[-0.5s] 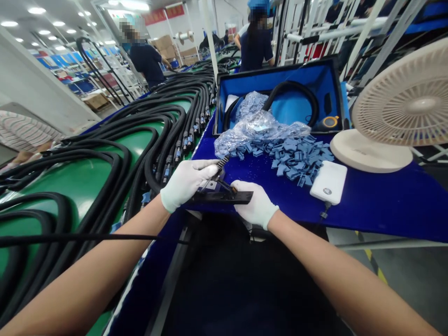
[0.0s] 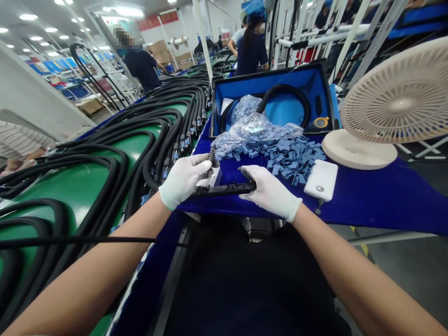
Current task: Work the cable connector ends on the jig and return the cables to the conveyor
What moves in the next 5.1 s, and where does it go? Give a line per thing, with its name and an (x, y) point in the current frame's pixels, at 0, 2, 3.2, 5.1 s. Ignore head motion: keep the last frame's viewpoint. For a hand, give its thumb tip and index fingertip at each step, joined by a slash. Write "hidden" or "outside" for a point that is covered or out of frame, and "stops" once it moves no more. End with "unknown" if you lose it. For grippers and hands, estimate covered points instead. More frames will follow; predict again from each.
black corrugated hose with connector: (214, 190) hidden (152, 112) hidden

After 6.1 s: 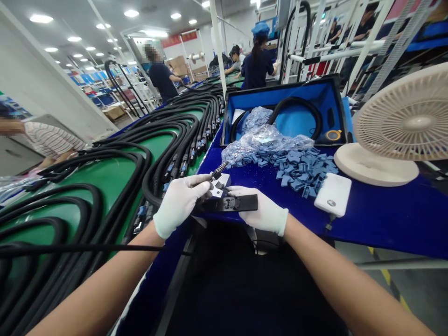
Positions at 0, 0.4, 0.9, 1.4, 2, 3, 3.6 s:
black corrugated hose with connector: (149, 194) (151, 191) (154, 191) (156, 188) (160, 194) (148, 145) (173, 124)
yellow and black cutting pliers: (230, 191) (230, 194) (234, 191) (248, 194) (262, 196) stops
left hand: (211, 182)/(215, 177) (215, 185)/(220, 180) (228, 176)/(230, 172) (231, 171)/(228, 165) (237, 195)/(245, 189) (181, 159)/(181, 156) (201, 152)/(200, 151)
right hand: (238, 207)/(222, 201) (235, 208)/(220, 206) (239, 207)/(234, 201) unknown

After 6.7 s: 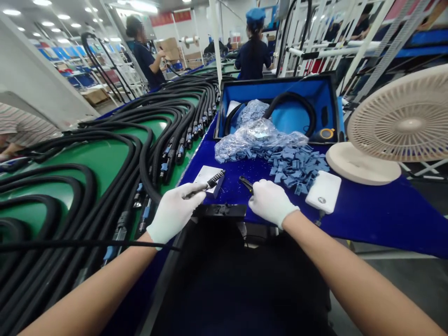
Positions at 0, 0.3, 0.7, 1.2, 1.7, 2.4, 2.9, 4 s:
black corrugated hose with connector: (147, 182) (149, 173) (148, 169) (147, 173) (155, 171) (160, 175) (153, 183) (159, 110)
yellow and black cutting pliers: (249, 187) (230, 191) (227, 193) (229, 195) (229, 193) (264, 186) stops
left hand: (205, 193)/(207, 185) (208, 179)/(210, 172) (210, 181)/(214, 176) (222, 177)/(223, 168) (220, 170)/(219, 162) (231, 197)/(240, 192) (230, 204)/(234, 170) (192, 144)/(190, 142)
right hand: (253, 197)/(257, 195) (242, 205)/(229, 200) (231, 207)/(216, 201) (230, 209)/(225, 192) (234, 199)/(231, 197) (237, 208)/(234, 179) (235, 214)/(232, 183) (267, 175)/(268, 173)

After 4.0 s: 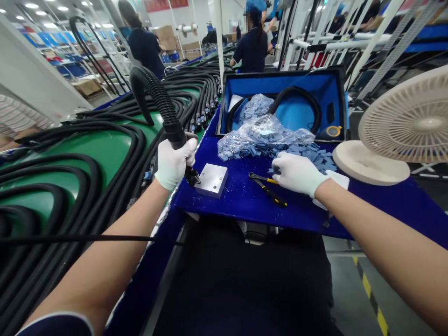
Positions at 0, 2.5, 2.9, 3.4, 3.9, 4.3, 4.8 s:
black corrugated hose with connector: hidden (104, 167) (160, 181) (165, 156) (166, 160) (168, 163) (173, 166)
yellow and black cutting pliers: (267, 187) (267, 187) (262, 180) (245, 196) (239, 196) stops
right hand: (274, 175)/(276, 172) (183, 239)/(176, 224) (256, 202)/(263, 197) (257, 206)/(234, 196) (252, 206)/(230, 199) (238, 206)/(234, 186) (245, 198)/(238, 194)

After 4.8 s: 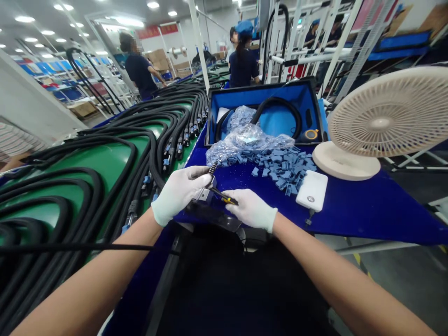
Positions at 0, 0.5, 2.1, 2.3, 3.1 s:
black corrugated hose with connector: (156, 175) (159, 174) hidden (139, 115) (154, 121)
yellow and black cutting pliers: (226, 198) (250, 194) stops
right hand: (230, 201)/(224, 198) (226, 218)/(227, 192) (254, 174)/(254, 172) (252, 173)/(254, 172) (203, 177)/(203, 176)

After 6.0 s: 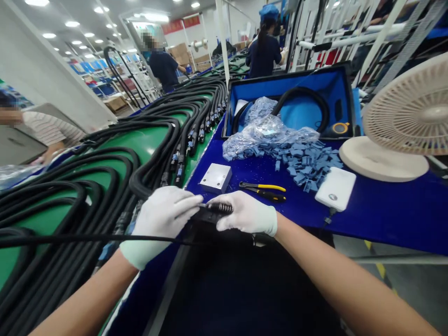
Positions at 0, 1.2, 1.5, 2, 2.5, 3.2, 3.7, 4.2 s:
black corrugated hose with connector: (138, 184) (156, 170) (156, 167) (159, 163) (156, 161) (159, 178) (152, 181) (145, 187)
yellow and black cutting pliers: (265, 190) (237, 193) (238, 194) (238, 185) (269, 180) stops
left hand: (191, 207)/(196, 199) (218, 181)/(221, 179) (220, 170)/(227, 171) (229, 164)/(230, 159) (232, 169)/(236, 159) (237, 200)/(244, 199) (230, 202)/(242, 183) (220, 215)/(234, 211)
right hand: (220, 228)/(207, 210) (235, 206)/(227, 202) (246, 201)/(236, 195) (242, 196)/(238, 191) (245, 202)/(247, 176) (244, 214)/(236, 176) (234, 214)/(228, 194) (235, 225)/(222, 195)

